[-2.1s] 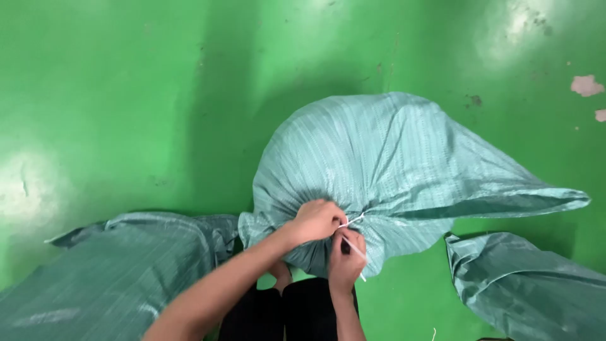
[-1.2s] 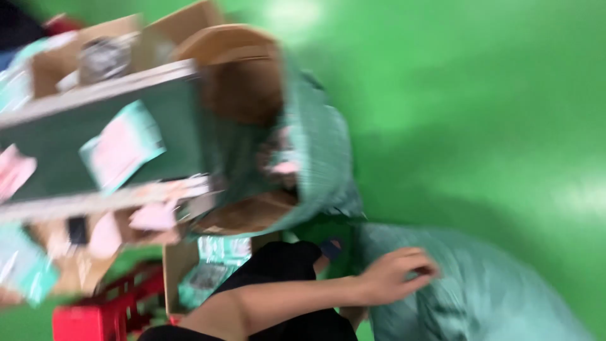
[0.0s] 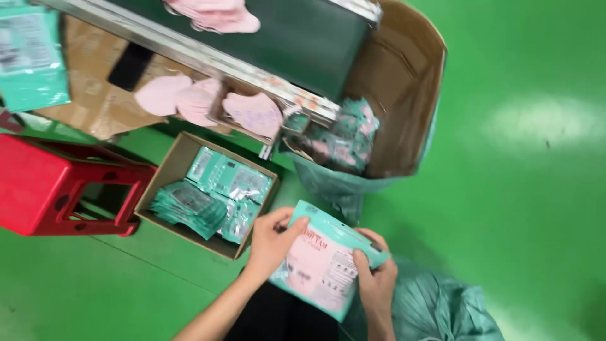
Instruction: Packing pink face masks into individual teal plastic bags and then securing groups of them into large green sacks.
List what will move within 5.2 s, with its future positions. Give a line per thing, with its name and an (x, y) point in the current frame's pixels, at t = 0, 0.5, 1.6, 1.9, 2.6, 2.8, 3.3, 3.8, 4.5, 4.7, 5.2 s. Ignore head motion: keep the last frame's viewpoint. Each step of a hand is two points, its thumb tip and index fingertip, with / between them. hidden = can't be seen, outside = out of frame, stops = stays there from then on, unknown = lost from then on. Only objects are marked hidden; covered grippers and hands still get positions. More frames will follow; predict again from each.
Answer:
teal bag filled with pink masks: (324, 260) (249, 256) (156, 222) (151, 211) (144, 202) (147, 200) (169, 191) (165, 96) (169, 86) stops
stack of pink masks: (213, 13) (213, 13) (213, 13) (213, 13) (213, 13) (213, 13) (213, 13) (213, 13) (72, 41) (71, 38) outside
stack of pink masks: (72, 66) (72, 66) (72, 66) (72, 66) (72, 66) (72, 66) (72, 66) (72, 66) (79, 58) (96, 67) (101, 76)
left hand: (304, 222)/(304, 212) (220, 237)/(222, 234) (151, 220)/(146, 209) (139, 206)/(135, 201) (118, 198)/(114, 194) (108, 186)/(106, 183) (115, 169)/(124, 164) (61, 106)/(54, 100) (67, 42)/(34, 17) (70, 49)/(33, 25) outside
right hand: (357, 249)/(360, 234) (296, 235)/(295, 230) (172, 218)/(175, 214) (163, 213)/(167, 207) (153, 203)/(159, 200) (160, 199)/(164, 193) (185, 189)/(189, 175) (162, 85)/(180, 69) (100, 78)/(134, 62) (119, 81)/(147, 64) (118, 79)/(153, 67)

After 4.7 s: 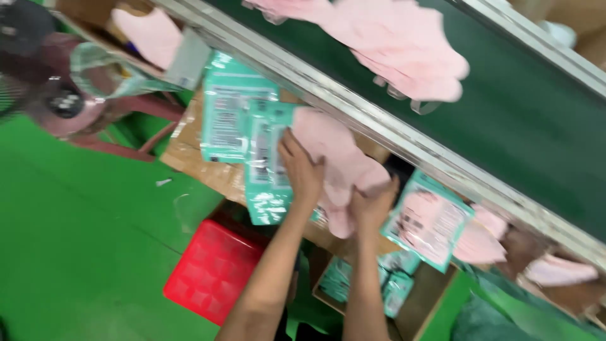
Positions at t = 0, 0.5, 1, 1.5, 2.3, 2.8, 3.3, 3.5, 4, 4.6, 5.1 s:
stack of pink masks: (322, 142) (199, 67) (165, 33) (176, 47) stops
stack of pink masks: (358, 188) (357, 194) (357, 189) (385, 191) (405, 191) stops
stack of empty teal bags: (271, 166) (271, 166) (271, 166) (284, 158) (291, 158) (297, 158) (297, 158) (297, 158) (280, 154) (339, 149) (356, 157)
stack of pink masks: (402, 49) (402, 49) (402, 49) (402, 49) (402, 49) (402, 49) (498, 69) (469, 61) (198, 196) (273, 172) (290, 158)
left hand: (325, 159)/(291, 130) (186, 100)/(172, 66) (164, 41)/(162, 43) (298, 207)/(314, 182) outside/(431, 335) (437, 315)/(470, 307) (456, 126)/(494, 66) (468, 94)/(484, 70) (204, 211)/(195, 203) (288, 212)/(302, 186) (304, 200)/(281, 152)
right hand: (355, 188)/(399, 176) (361, 189)/(399, 177) (363, 184)/(399, 172) (396, 200)/(453, 191) outside unknown

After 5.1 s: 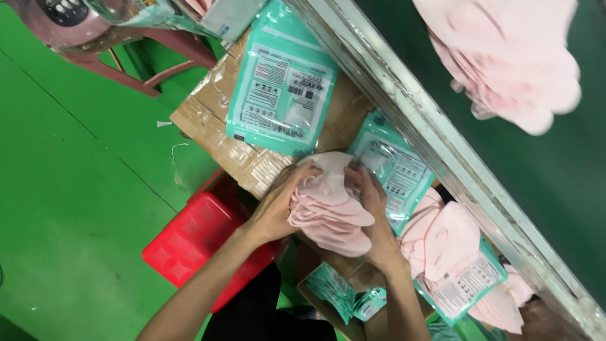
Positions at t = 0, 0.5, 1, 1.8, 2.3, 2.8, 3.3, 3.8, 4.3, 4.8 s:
stack of pink masks: (329, 204) (321, 203) (364, 168) (330, 193) (390, 337) (399, 339) outside outside outside hidden
teal plastic mask bag: (281, 97) (281, 97) (281, 97) (303, 126) (430, 294) (397, 313) outside outside outside outside
stack of pink masks: (502, 57) (502, 57) (502, 57) (502, 57) (502, 57) (502, 57) (502, 57) (502, 57) (502, 57) outside
left hand: (319, 221)/(308, 161) (320, 204)/(295, 144) (283, 172)/(280, 144) (310, 176)/(317, 165) outside/(360, 308) outside/(387, 332) outside (413, 325)/(417, 313) outside (454, 50)/outside
right hand: (329, 231)/(364, 169) (343, 199)/(354, 161) (380, 175)/(382, 161) (348, 183)/(348, 176) (399, 316)/(410, 299) outside/(394, 328) outside outside (453, 338)/(458, 338) outside

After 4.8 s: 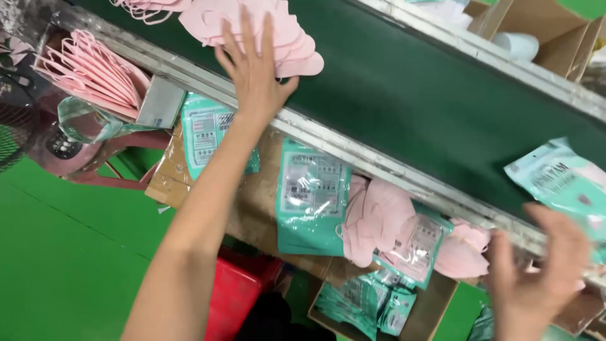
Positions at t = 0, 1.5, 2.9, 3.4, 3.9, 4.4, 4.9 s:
stack of pink masks: (256, 36) (404, 157) (311, 216) (314, 236) (319, 265) (323, 267) (311, 285)
teal plastic mask bag: (213, 137) (219, 135) (266, 189) (315, 254) (321, 259) (329, 259) (319, 269)
left hand: (294, 77)/(272, 20) (237, 174)/(238, 160) (293, 230)/(288, 217) (314, 272)/(317, 248) (279, 241)/(279, 236) (296, 242)/(298, 235) (296, 264)/(297, 260)
right hand: (499, 234)/(526, 221) (408, 160)/(402, 158) (331, 241)/(331, 237) (336, 274)/(342, 254) (373, 246)/(373, 231) (368, 240)/(370, 245) (329, 270)/(336, 274)

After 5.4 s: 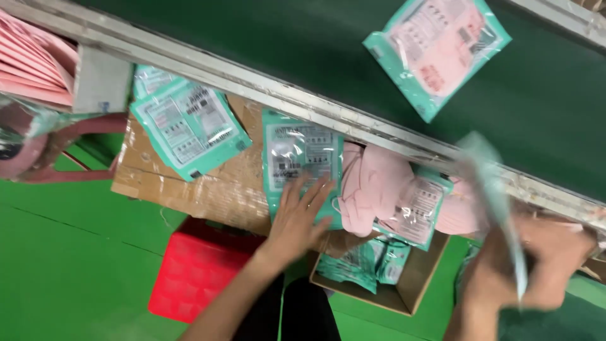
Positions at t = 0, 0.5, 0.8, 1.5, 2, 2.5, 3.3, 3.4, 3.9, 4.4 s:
stack of pink masks: (374, 185) (372, 181) (381, 188) (313, 206) (308, 193) (274, 186) (241, 201) (258, 196) (265, 235) (287, 239)
teal plastic mask bag: (492, 208) (573, 164) (573, 164) hidden hidden hidden hidden hidden hidden hidden
teal plastic mask bag: (191, 125) (191, 125) (191, 125) (191, 125) (191, 125) (189, 125) (140, 137) (162, 146) (215, 188) (264, 194)
left hand: (325, 222)/(331, 186) (291, 207)/(307, 183) (294, 209)/(309, 183) (299, 218)/(283, 163) (309, 206)/(286, 165) (219, 162)/(216, 150) (181, 173)/(174, 173) (192, 177)/(185, 178) (231, 225)/(229, 213) (243, 246)/(227, 223)
right hand: (484, 212)/(499, 220) (355, 220)/(343, 183) (391, 217)/(372, 183) (316, 208)/(344, 151) (317, 206)/(333, 165) (294, 168)/(293, 154) (244, 188)/(238, 161) (256, 184)/(251, 157) (273, 214)/(281, 199) (302, 224)/(305, 218)

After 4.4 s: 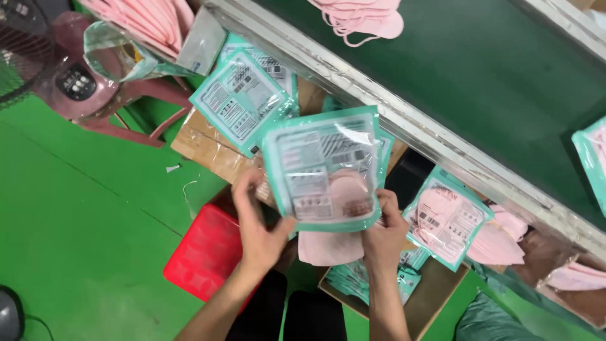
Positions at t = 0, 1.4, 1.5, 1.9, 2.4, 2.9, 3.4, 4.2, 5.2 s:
stack of pink masks: (336, 218) (396, 267) (405, 263) (431, 263) hidden hidden hidden hidden hidden
teal plastic mask bag: (324, 170) (390, 261) (397, 254) (415, 258) outside outside outside outside hidden
stack of pink masks: (360, 17) (360, 17) (360, 17) (360, 17) (509, 58) (537, 89) (545, 82) (500, 72) (354, 139)
left hand: (297, 213)/(286, 189) (374, 227)/(374, 216) (384, 233)/(385, 216) (433, 248)/(440, 235) (491, 82)/(524, 48) (470, 138)/(501, 36) (484, 114)/(514, 16) (468, 93)/(481, 12) (267, 133)/(266, 122)
right hand: (350, 209)/(354, 204) (453, 245)/(456, 240) (445, 248)/(451, 242) (438, 256)/(450, 254) (573, 170)/outside (494, 122)/(526, 98) (499, 114)/(541, 90) (476, 84)/(556, 29) (379, 127)/(381, 113)

